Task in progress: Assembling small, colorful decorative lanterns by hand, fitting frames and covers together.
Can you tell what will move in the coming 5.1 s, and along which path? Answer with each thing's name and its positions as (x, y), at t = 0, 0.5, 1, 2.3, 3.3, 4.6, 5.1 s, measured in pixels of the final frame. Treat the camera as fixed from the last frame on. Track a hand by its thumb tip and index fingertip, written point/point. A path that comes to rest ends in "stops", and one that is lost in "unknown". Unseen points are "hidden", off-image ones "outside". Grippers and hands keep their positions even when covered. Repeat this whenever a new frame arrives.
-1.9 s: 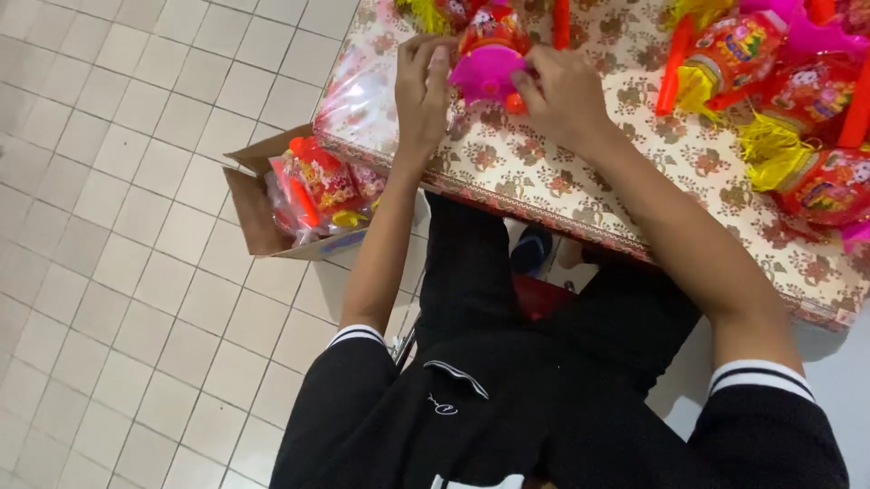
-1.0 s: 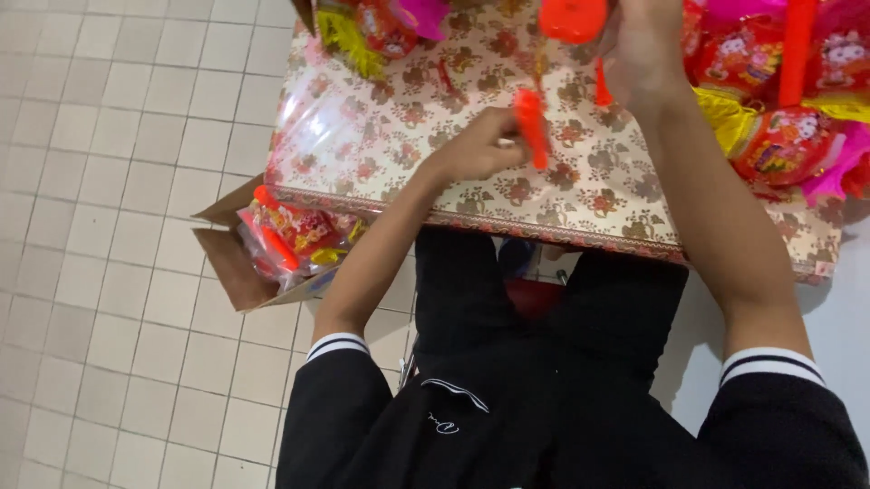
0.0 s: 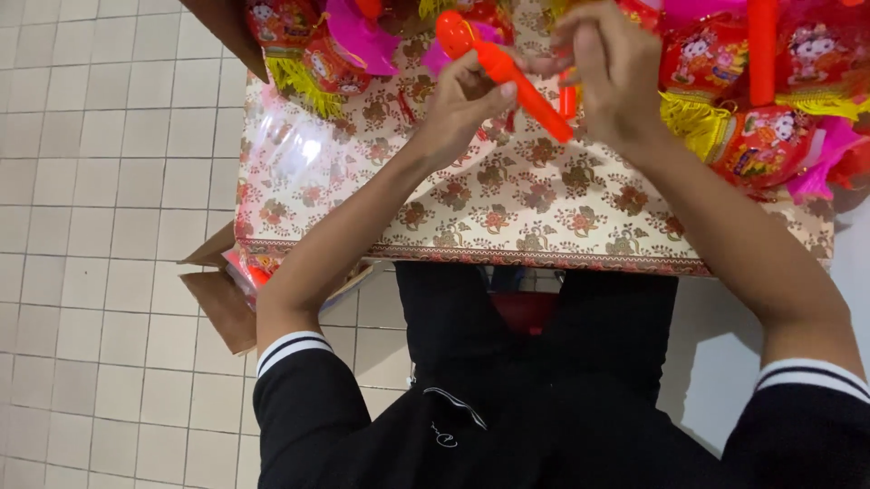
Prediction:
red plastic lantern handle: (525, 95) (562, 68) (554, 82) (564, 102) (563, 96) (571, 101) (565, 91)
left hand: (519, 87)/(525, 76) (539, 46)/(574, 28) (529, 58)/(551, 54) (554, 82)/(543, 84) (551, 71)/(526, 97) (559, 97)/(565, 82) (545, 73)/(549, 60)
right hand: (586, 27)/(557, 33) (583, 62)/(563, 101) (555, 105)/(581, 82) (552, 112)/(571, 88) (548, 105)/(565, 84) (552, 113)/(570, 87) (552, 121)/(577, 74)

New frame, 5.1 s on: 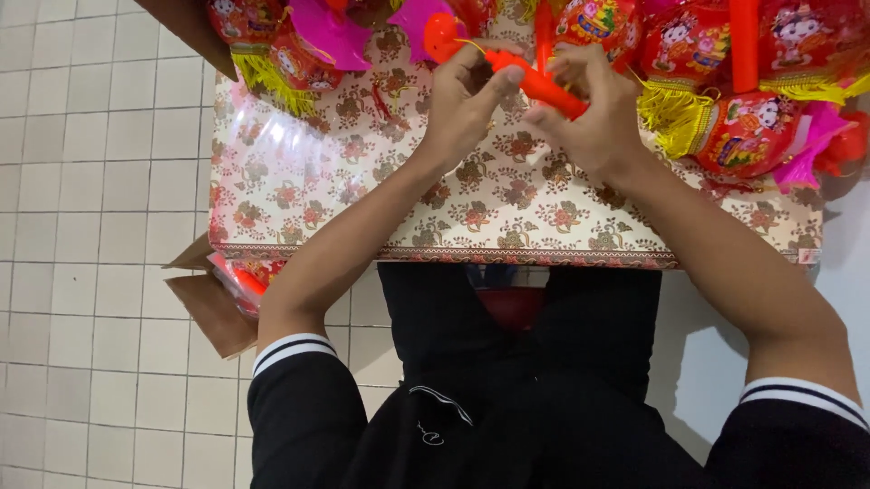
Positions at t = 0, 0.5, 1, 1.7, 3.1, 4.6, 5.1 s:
red lantern body with yellow tassel: (470, 14) (470, 14) (470, 14) (470, 14) (471, 33) (504, 55) (498, 58)
pink lantern roof with red knob: (427, 29) (424, 28) (430, 28) (443, 25) (505, 62) (508, 8) (507, 6)
red plastic lantern handle: (540, 86) (538, 82) (538, 84) (535, 86) (573, 84) (624, 45) (620, 50)
left hand: (518, 67)/(522, 53) (513, 66)/(516, 51) (512, 67)/(520, 52) (517, 77)/(519, 64) (428, 59)/(474, 104) (469, 70)/(464, 10) (465, 61)/(456, 11)
right hand: (526, 117)/(553, 66) (534, 100)/(553, 65) (546, 98)/(541, 76) (547, 105)/(524, 66) (596, 70)/(542, 86) (642, 35)/(598, 52) (632, 56)/(606, 69)

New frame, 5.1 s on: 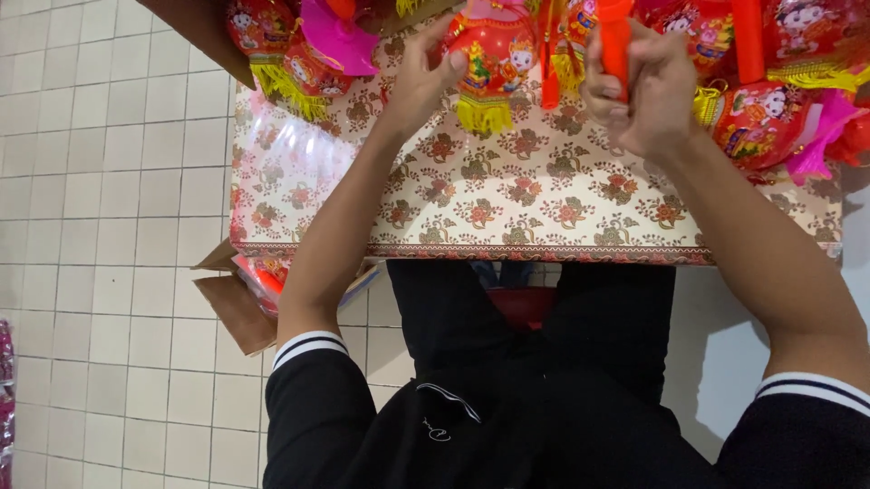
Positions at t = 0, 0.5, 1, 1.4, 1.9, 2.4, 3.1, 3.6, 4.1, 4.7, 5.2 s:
red lantern body with yellow tassel: (491, 56) (437, 52) (419, 42) (403, 33) stops
pink lantern roof with red knob: (495, 5) (489, 30) (488, 29) (456, 31) stops
red plastic lantern handle: (614, 43) (589, 41) (563, 65) (535, 102) (531, 99) (536, 97) (542, 90) (533, 96) (540, 97) (550, 86) (564, 76)
left hand: (460, 61)/(456, 13) (457, 72)/(448, 6) (456, 21)/outside (532, 101)/(538, 76) (537, 118)/(499, 93) (532, 115)/(503, 91) (523, 99)/(510, 79) (533, 108)/(511, 84) (539, 106)/(521, 82) (520, 83)/(519, 59) (512, 77)/(515, 49)
right hand: (627, 49)/(601, 63) (605, 37)/(598, 64) (580, 62)/(571, 61) (544, 98)/(545, 104) (524, 117)/(536, 90) (547, 87)/(554, 107) (536, 103)/(549, 86) (541, 93)/(537, 94) (537, 109)/(532, 87) (541, 98)/(541, 56) (550, 88)/(550, 53)

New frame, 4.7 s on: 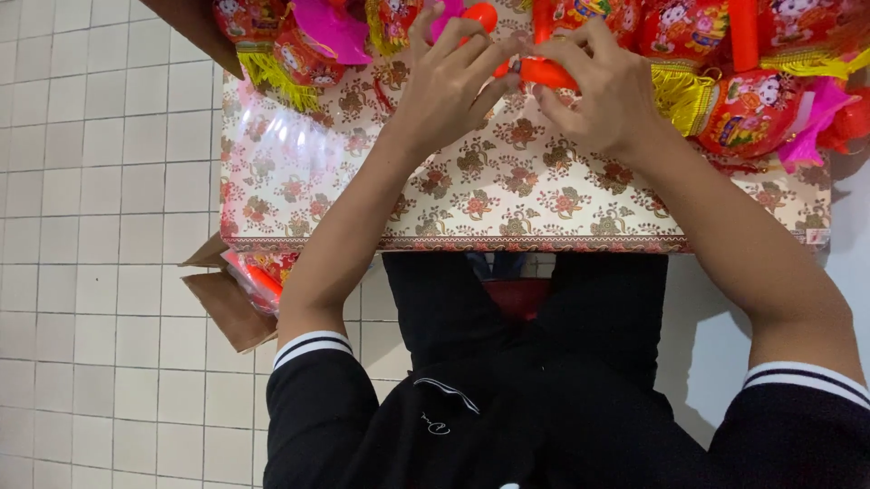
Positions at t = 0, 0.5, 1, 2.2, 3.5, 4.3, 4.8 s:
red plastic lantern handle: (548, 73) (561, 64) (550, 70) (564, 64) (560, 55) (540, 80) (545, 73)
left hand: (517, 71)/(517, 46) (509, 65)/(512, 36) (515, 66)/(514, 58) (531, 104)/(510, 81) (519, 81)/(519, 52) (527, 100)/(505, 87) (526, 86)/(512, 69)
right hand: (538, 86)/(538, 43) (546, 76)/(547, 41) (544, 78)/(540, 50) (525, 61)/(527, 63) (551, 65)/(550, 33) (531, 79)/(527, 68) (526, 92)/(554, 51)

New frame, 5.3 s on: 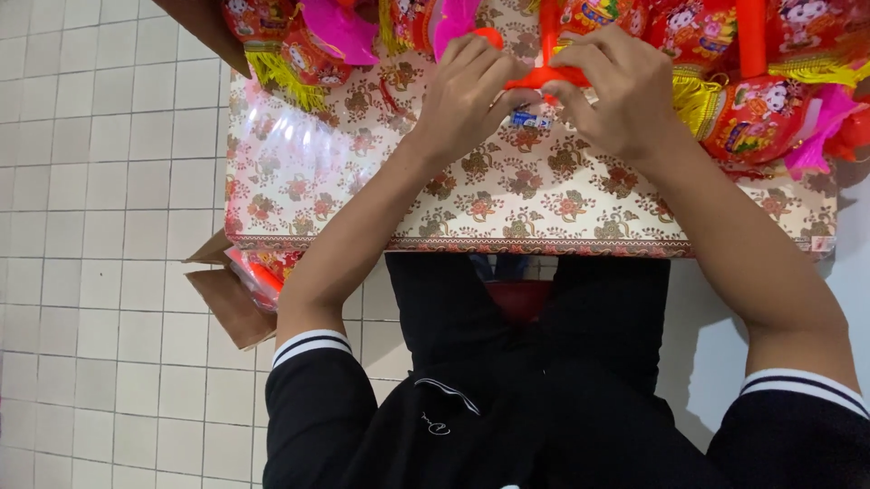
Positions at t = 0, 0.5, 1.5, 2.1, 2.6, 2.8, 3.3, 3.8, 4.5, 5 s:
red lantern body with yellow tassel: (411, 20) (411, 20) (411, 20) (423, 29) (432, 35) (439, 24) (482, 49) (513, 67) (486, 85) (504, 57)
pink lantern roof with red knob: (461, 24) (461, 24) (461, 24) (472, 55) (480, 34) (491, 15) (553, 36) (577, 53) (558, 81) (587, 55)
red plastic lantern handle: (552, 77) (549, 74) (538, 85) (536, 94) (568, 37) (592, 24) (601, 94) (588, 104) (575, 124) (585, 108)
left hand: (542, 92)/(524, 76) (538, 86)/(525, 68) (534, 88)/(519, 78) (443, 13)/(473, 1) (463, 81)/outside (480, 58)/outside (519, 82)/(487, 3) (553, 113)/(539, 63) (501, 127)/(496, 40) (490, 118)/(493, 6)
right hand: (542, 84)/(558, 56) (546, 84)/(558, 58) (536, 103)/(536, 69) (554, 94)/(548, 106) (582, 54)/(570, 48) (599, 32)/outside (595, 50)/outside (583, 114)/(574, 2) (526, 151)/(537, 101) (542, 122)/(613, 35)

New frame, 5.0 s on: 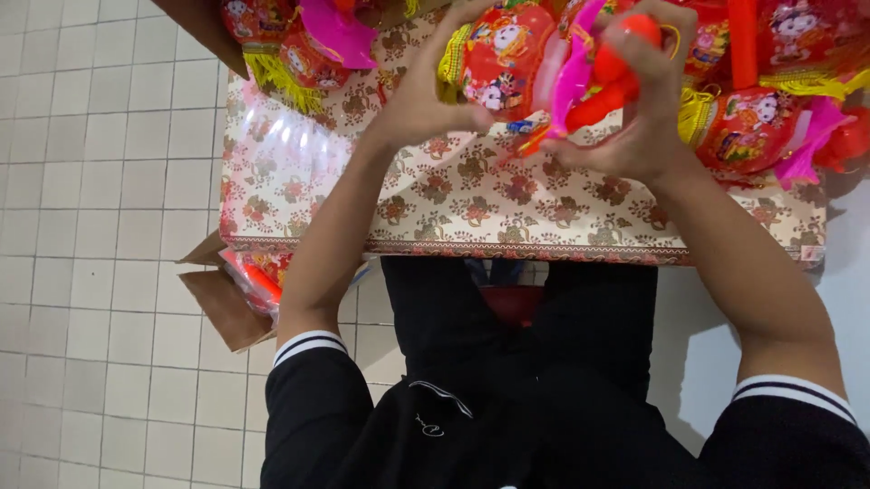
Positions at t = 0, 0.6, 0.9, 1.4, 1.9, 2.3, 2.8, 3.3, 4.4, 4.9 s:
red lantern body with yellow tassel: (506, 62) (518, 74) (518, 80) (507, 84) (512, 78) (515, 68) (494, 77) (456, 24) (422, 39) (422, 39)
pink lantern roof with red knob: (587, 62) (593, 59) (589, 77) (570, 91) (580, 85) (593, 71) (558, 108) (629, 53) (606, 56) (542, 84)
red plastic lantern handle: (585, 114) (594, 125) (611, 114) (582, 133) (584, 126) (605, 107) (588, 116) (571, 124) (552, 138) (545, 168)
left hand: (490, 122)/(495, 12) (507, 144)/(502, 22) (502, 151)/(496, 25) (447, 46)/(456, 97) (504, 91)/(494, 37) (496, 123)/outside (467, 38)/(473, 82) (426, 3)/(438, 3) (538, 122)/(545, 46) (537, 170)/(528, 57)
right hand: (542, 128)/(613, 43) (564, 120)/(590, 18) (552, 149)/(587, 43) (525, 141)/(548, 98) (540, 133)/(555, 93) (542, 127)/(592, 40) (533, 112)/(536, 124) (576, 95)/(660, 26) (627, 95)/(671, 1) (560, 139)/(588, 36)

